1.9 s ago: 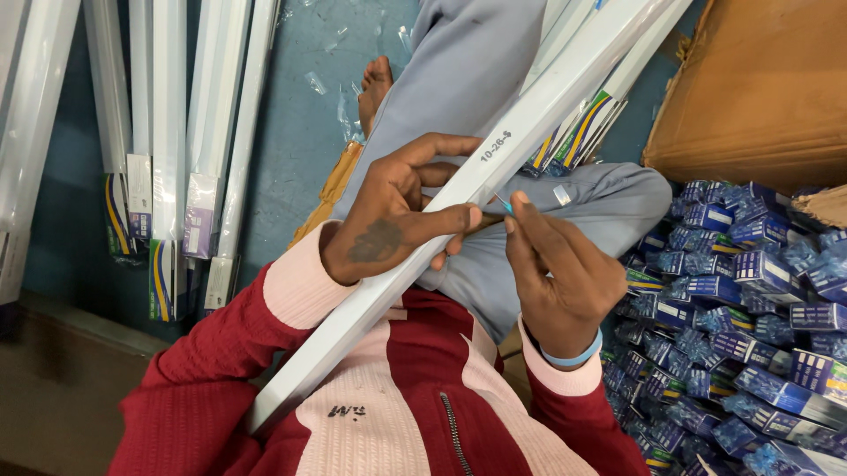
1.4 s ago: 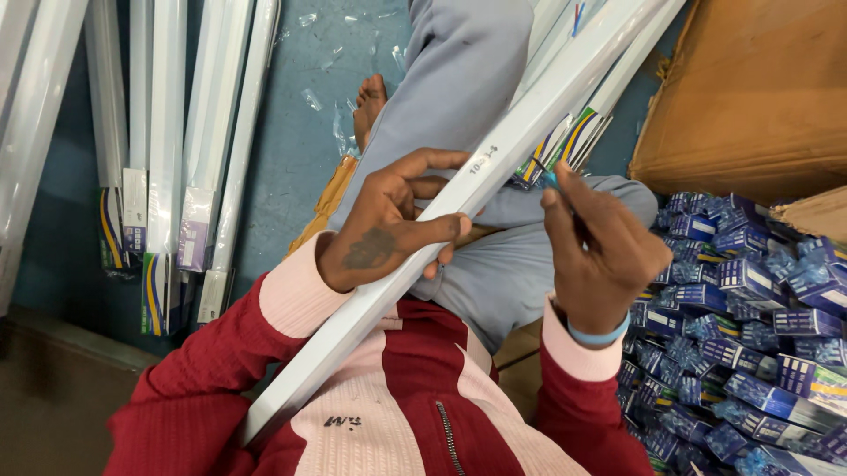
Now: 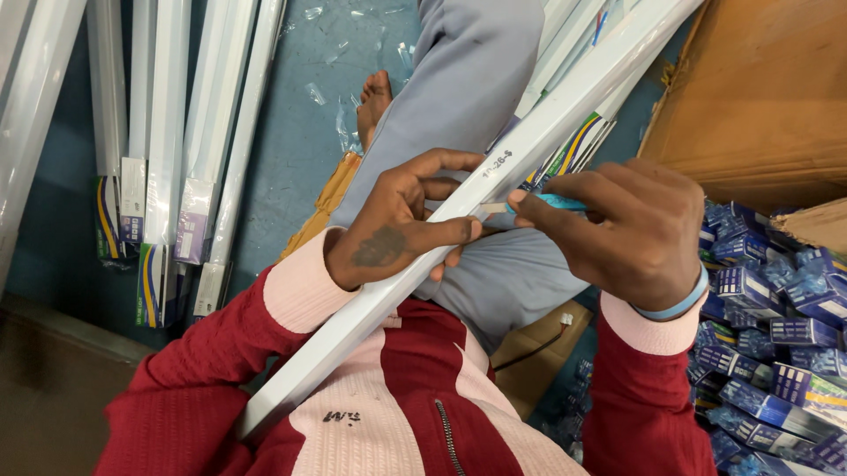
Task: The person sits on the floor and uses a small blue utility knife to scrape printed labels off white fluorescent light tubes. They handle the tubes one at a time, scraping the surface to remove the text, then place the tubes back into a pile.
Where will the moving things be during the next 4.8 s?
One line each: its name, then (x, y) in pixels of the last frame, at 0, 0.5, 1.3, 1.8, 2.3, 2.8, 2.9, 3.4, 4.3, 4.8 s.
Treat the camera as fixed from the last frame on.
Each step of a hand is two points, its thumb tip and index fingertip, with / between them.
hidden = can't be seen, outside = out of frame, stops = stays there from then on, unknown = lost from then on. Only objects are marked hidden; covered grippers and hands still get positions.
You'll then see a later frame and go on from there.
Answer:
blue utility knife: (556, 202) (597, 167) (564, 211) (602, 187) (625, 179) (543, 220) (549, 226) (589, 235) (680, 33) (562, 108)
white tube light: (500, 163) (502, 168) (500, 163) (503, 172) (501, 175) (504, 180) (504, 182) (500, 109) (638, 27) (580, 36)
left hand: (474, 229)/(489, 162) (472, 234)/(490, 167) (478, 224)/(493, 172) (479, 232)/(494, 184) (481, 234)/(497, 192) (484, 242)/(499, 192) (486, 244)/(501, 192) (506, 186)/(508, 107) (553, 227)/(526, 186) (465, 172)/(483, 144)
right hand: (531, 200)/(511, 196) (572, 165)/(563, 163) (532, 221)/(525, 203) (566, 189)/(568, 182) (586, 182)/(596, 176) (524, 188)/(547, 168) (529, 190)/(545, 186) (561, 219)/(584, 189) (645, 15)/(645, 26) (537, 107)/(549, 126)

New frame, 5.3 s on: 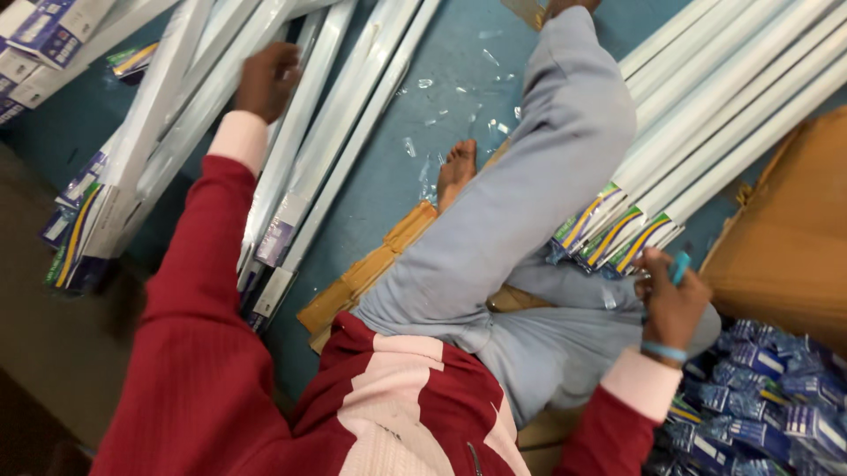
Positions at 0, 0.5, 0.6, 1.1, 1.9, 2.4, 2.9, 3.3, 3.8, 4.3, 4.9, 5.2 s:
blue utility knife: (679, 268) (679, 290) (682, 286) (694, 285) (711, 266) (660, 371) (611, 344) (585, 335) (589, 322) (581, 324) (650, 295) (645, 293)
white tube light: outside outside outside (372, 43) (644, 225) (582, 256) (577, 252) (573, 266) (582, 246) (580, 250) stops
left hand: (301, 69)/(297, 46) (333, 48)/outside (330, 42)/outside (360, 78)/(340, 42) (451, 394)/(480, 344) (558, 332)/(566, 279) (553, 330)/(564, 280) (537, 336)/(550, 273) (546, 321)/(557, 264) (549, 332)/(560, 276) stops
right hand: (650, 254)/(645, 257) (652, 272)/(648, 274) (658, 270)/(655, 271) (670, 269)/(666, 267) (685, 236)/(677, 199) (630, 353)/(654, 322) (604, 349)/(622, 334) (585, 338)/(599, 323) (588, 329)/(603, 314) (583, 329)/(597, 315) (649, 300)/(663, 291) (646, 302)/(657, 287)

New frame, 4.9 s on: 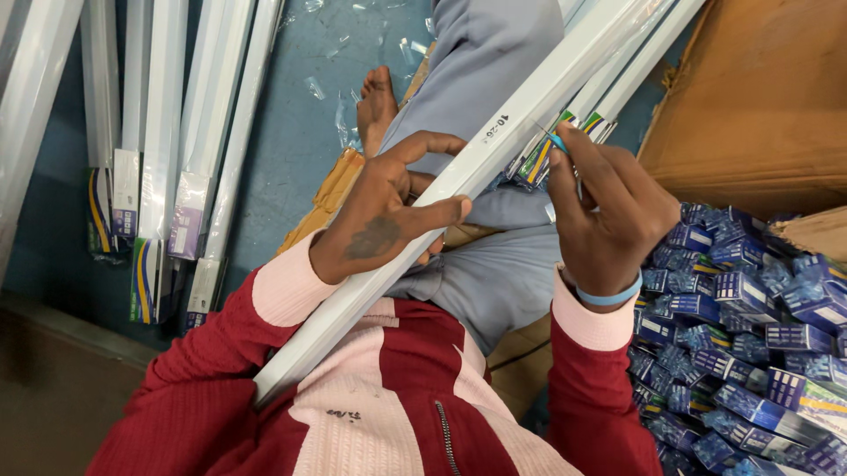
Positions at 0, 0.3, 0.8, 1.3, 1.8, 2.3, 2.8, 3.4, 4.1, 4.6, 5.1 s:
blue utility knife: (557, 141) (553, 142) (523, 182) (551, 173) (569, 132) (576, 133) (553, 192) (595, 137) (522, 211) (594, 258) (627, 264)
white tube light: (495, 138) (495, 135) (493, 134) (501, 139) (507, 145) (507, 145) (507, 143) (510, 147) (515, 150) (528, 187) (498, 114)
left hand: (468, 210)/(468, 151) (467, 208)/(468, 154) (466, 208)/(468, 152) (470, 217)/(475, 156) (474, 220)/(479, 163) (475, 219)/(479, 164) (472, 216)/(479, 163) (476, 221)/(480, 167) (481, 226)/(485, 171) (490, 256)/(497, 195) (474, 202)/(468, 133)
right hand: (558, 148)/(567, 132) (556, 152)/(562, 130) (514, 192)/(529, 165) (508, 187)/(511, 167) (566, 147)/(583, 126) (565, 148)/(589, 132) (512, 205)/(520, 183) (585, 147)/(608, 130) (518, 187)/(531, 168) (549, 217)/(555, 223) (553, 241)/(574, 228)

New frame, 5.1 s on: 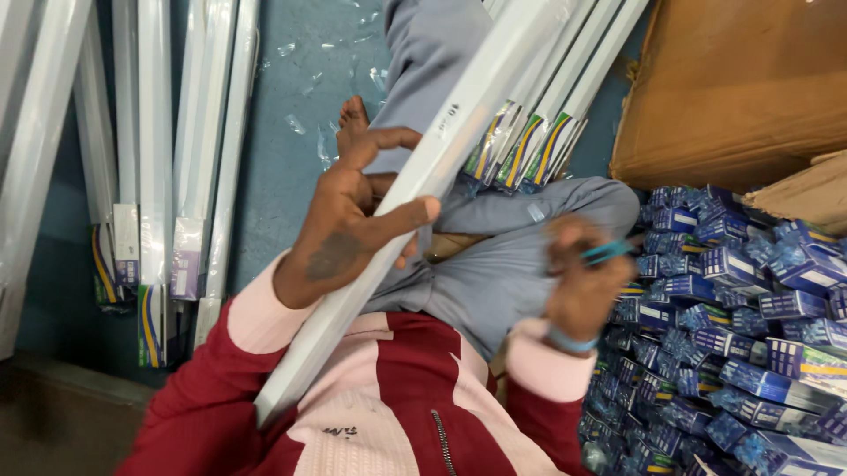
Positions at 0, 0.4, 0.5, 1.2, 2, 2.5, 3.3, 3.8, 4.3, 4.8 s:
blue utility knife: (602, 253) (569, 224) (542, 221) (459, 218) (452, 194) (529, 166) (487, 167) (476, 182) (535, 154) (489, 252)
white tube light: (450, 127) (487, 141) (505, 144) (427, 146) (428, 153) (437, 145) (445, 131) (451, 126) (508, 97) (569, 31)
left hand: (438, 211)/(427, 148) (462, 233)/(466, 152) (467, 242)/(465, 151) (420, 222)/(424, 161) (426, 222)/(431, 174) (423, 227)/(427, 173) (421, 179)/(418, 160) (420, 127)/(410, 136) (444, 243)/(409, 151) (564, 50)/(580, 18)
right hand: (529, 240)/(547, 224) (533, 216)/(535, 193) (520, 206)/(519, 182) (465, 232)/(466, 198) (455, 205)/(453, 179) (517, 173)/(525, 156) (448, 155)/(474, 124) (427, 176)/(480, 121) (482, 120)/(536, 87) (444, 262)/(460, 205)

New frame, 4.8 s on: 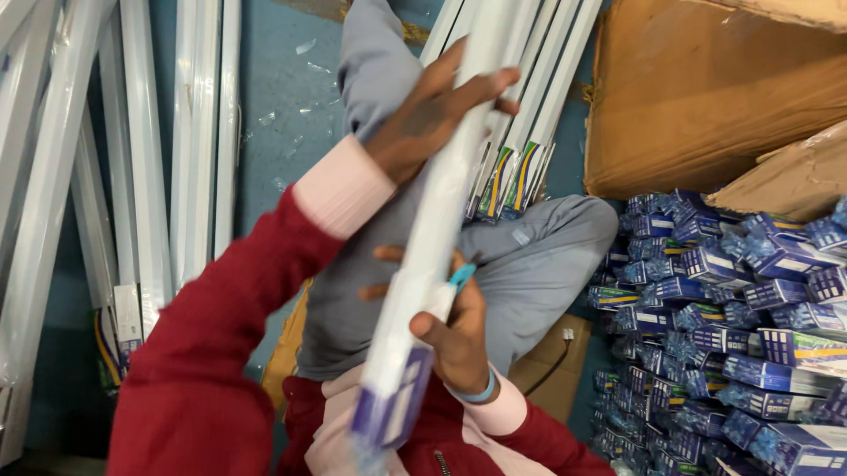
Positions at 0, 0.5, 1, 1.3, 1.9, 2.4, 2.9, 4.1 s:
blue utility knife: (461, 276) (535, 127) (491, 104) (506, 107) (508, 84) (490, 95) (551, 199) (518, 220)
white tube light: (479, 79) (540, 57) (534, 57) (534, 56) (526, 34) (515, 45) (484, 49) (484, 49)
white tube light: (228, 132) (228, 132) (228, 132) (228, 132) (228, 132) (228, 132) (211, 133) (233, 162)
left hand: (497, 84)/(509, 52) (421, 150)/(421, 104) (426, 200)/(438, 186) (424, 198)/(436, 189) (414, 197)/(428, 188) (416, 199)/(431, 188) (227, 224)/(199, 211) (232, 206)/(244, 204)
right hand: (418, 293)/(428, 237) (494, 133)/(506, 126) (459, 118)/(510, 95) (481, 112)/(509, 107) (486, 101)/(523, 87) (459, 106)/(507, 84) (519, 189)/(518, 188) (496, 217)/(491, 209)

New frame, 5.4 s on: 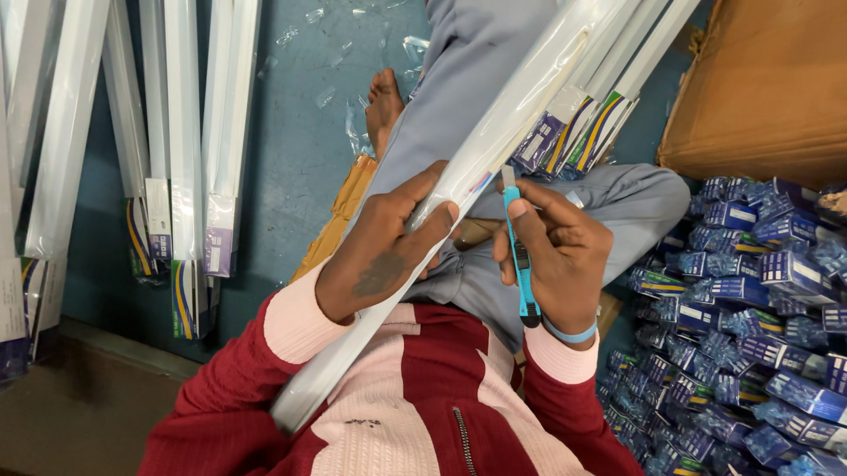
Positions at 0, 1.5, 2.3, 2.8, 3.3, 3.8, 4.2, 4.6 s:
blue utility knife: (519, 251) (498, 183) (543, 189) (544, 187) (543, 198) (533, 192) (547, 200) (553, 200)
left hand: (454, 209)/(475, 174) (460, 184)/(462, 162) (466, 180)/(459, 167) (460, 172)/(459, 170) (463, 202)/(449, 175) (436, 185)/(427, 168) (447, 162)/(448, 152) (456, 201)/(461, 175)
right hand: (516, 203)/(505, 184) (537, 151)/(520, 140) (478, 171)/(522, 115) (476, 174)/(515, 109) (478, 172)/(522, 116) (459, 170)/(526, 123) (477, 179)/(526, 125) (485, 180)/(528, 131)

